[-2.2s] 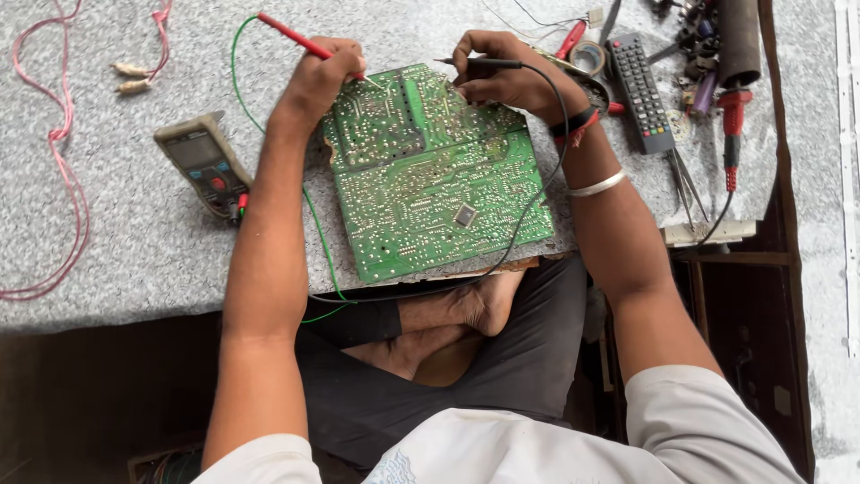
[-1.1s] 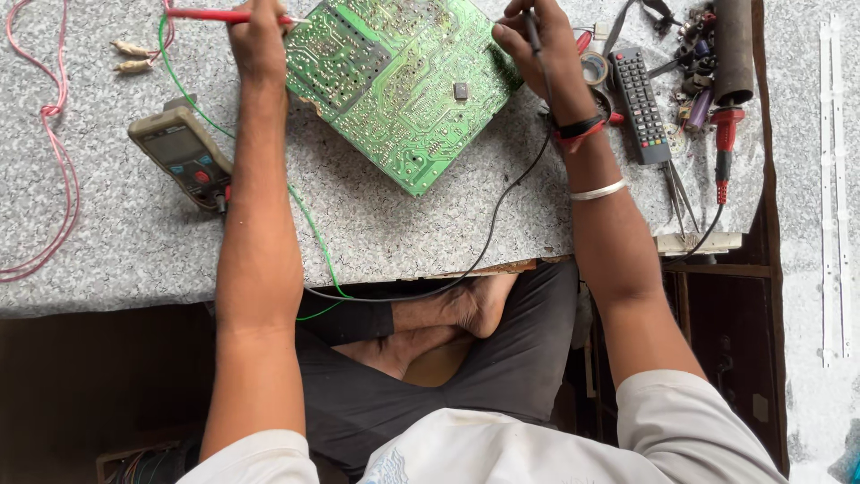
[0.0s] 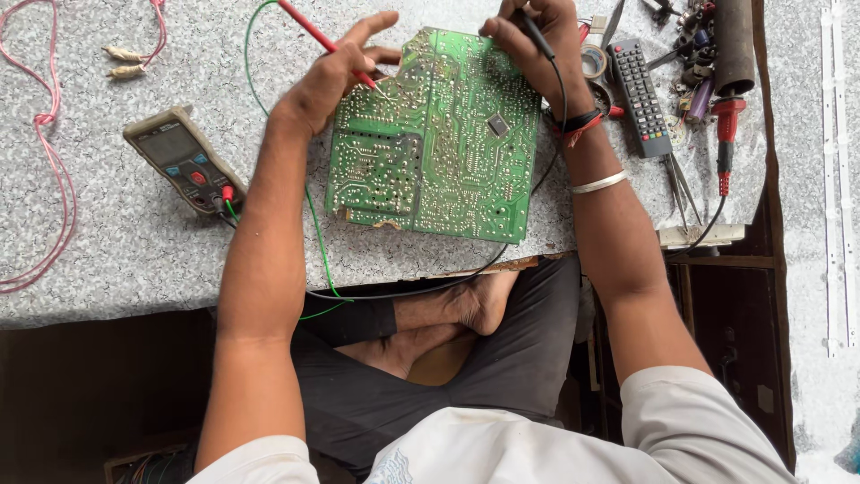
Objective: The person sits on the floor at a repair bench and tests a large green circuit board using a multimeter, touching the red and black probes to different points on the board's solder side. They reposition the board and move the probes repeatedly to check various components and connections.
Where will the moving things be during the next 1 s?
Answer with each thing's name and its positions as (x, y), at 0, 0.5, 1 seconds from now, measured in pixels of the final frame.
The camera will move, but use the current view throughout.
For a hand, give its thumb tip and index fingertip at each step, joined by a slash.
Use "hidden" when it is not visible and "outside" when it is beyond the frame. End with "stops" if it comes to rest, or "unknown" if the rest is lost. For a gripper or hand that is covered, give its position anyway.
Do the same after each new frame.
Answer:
large green circuit board: (435, 137) (435, 132) (415, 82)
red multimeter probe: (327, 43) (341, 51) (303, 38)
black multimeter probe: (533, 34) (537, 20) (568, 13)
left hand: (373, 68)/(396, 10) (380, 79)/(396, 49) (336, 40)/(363, 16)
right hand: (484, 23)/(499, 33) outside outside

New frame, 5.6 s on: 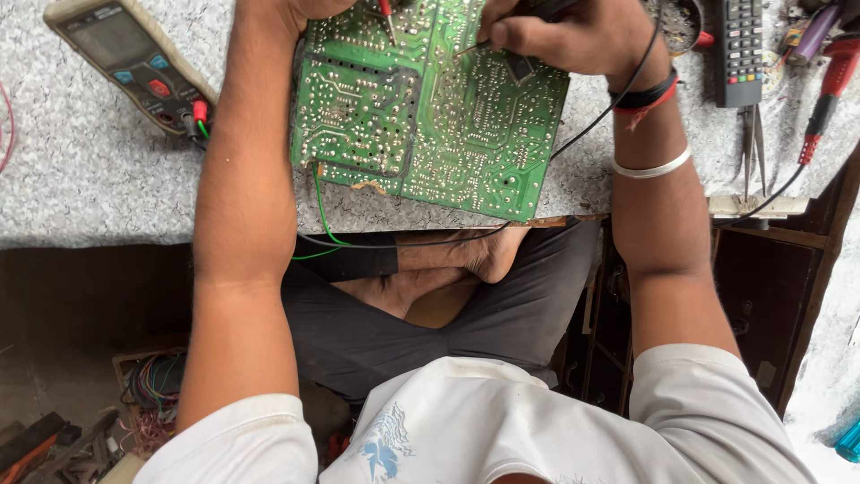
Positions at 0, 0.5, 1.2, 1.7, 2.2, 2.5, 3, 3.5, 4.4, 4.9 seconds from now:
black multimeter probe: (527, 17) (535, 15) (554, 16) (578, 17) (574, 26) (568, 25) (564, 16) (584, 5) (593, 3) (582, 16)
right hand: (502, 37)/(501, 39) (500, 39)/(498, 39) (495, 51)/(490, 41) (511, 53)/(501, 37) (505, 67)/(493, 52) (502, 66)/(491, 48) (499, 53)/(487, 37) (516, 40)/(504, 21) (527, 43)/(511, 27) (513, 50)/(497, 38)

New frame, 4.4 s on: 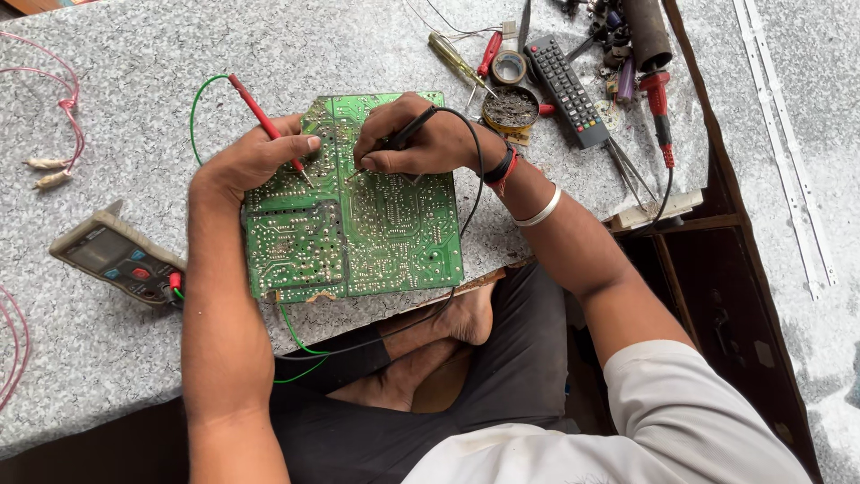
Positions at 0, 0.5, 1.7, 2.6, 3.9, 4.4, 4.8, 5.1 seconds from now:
red multimeter probe: (267, 126) (261, 133) (257, 142) (225, 135) (306, 122) (299, 119) (293, 117) (288, 116)
black multimeter probe: (403, 134) (398, 144) (391, 157) (370, 116) (371, 125) (359, 128) (363, 125) (365, 125)
left hand: (318, 143)/(308, 154) (310, 152)/(305, 160) (307, 162)/(299, 170) (280, 147)/(286, 125) (292, 131)/(291, 128) unknown
right hand: (367, 171)/(359, 163) (361, 178)/(352, 172) (354, 195)/(348, 186) (331, 125)/(315, 109) (334, 140)/(333, 131) (325, 161)/(323, 154) (332, 163)/(324, 150) (334, 165)/(328, 153)

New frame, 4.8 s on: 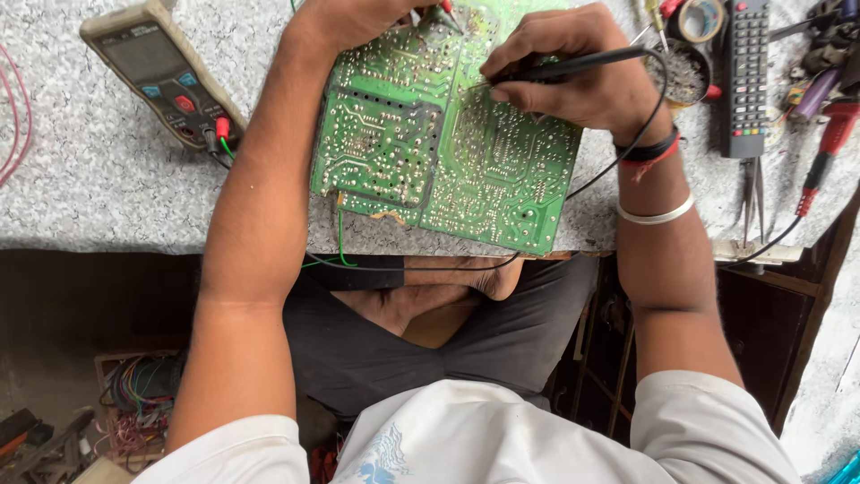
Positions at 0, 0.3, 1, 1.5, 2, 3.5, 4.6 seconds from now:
red multimeter probe: (447, 4) outside (445, 0) outside outside (436, 28) (423, 33)
black multimeter probe: (564, 67) (574, 71) (567, 73) (594, 84) (593, 93) (587, 106) (581, 113)
right hand: (495, 100)/(494, 78) (502, 106)/(501, 87) (500, 106)/(501, 89) (516, 121)/(515, 102) (520, 131)/(516, 113) (513, 95)/(512, 88) (531, 110)/(509, 93)

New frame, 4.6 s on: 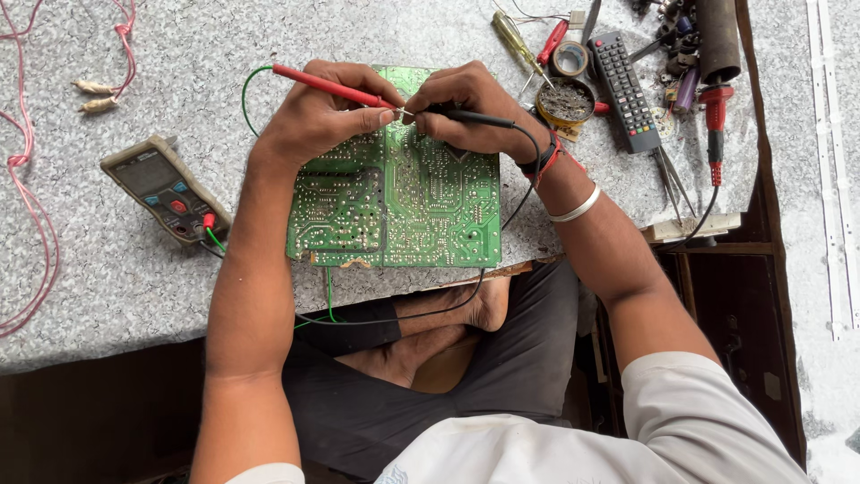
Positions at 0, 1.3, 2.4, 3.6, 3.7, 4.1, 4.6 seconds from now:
right hand: (427, 123)/(411, 116) (424, 126)/(416, 119) (407, 127)/(401, 117) stops

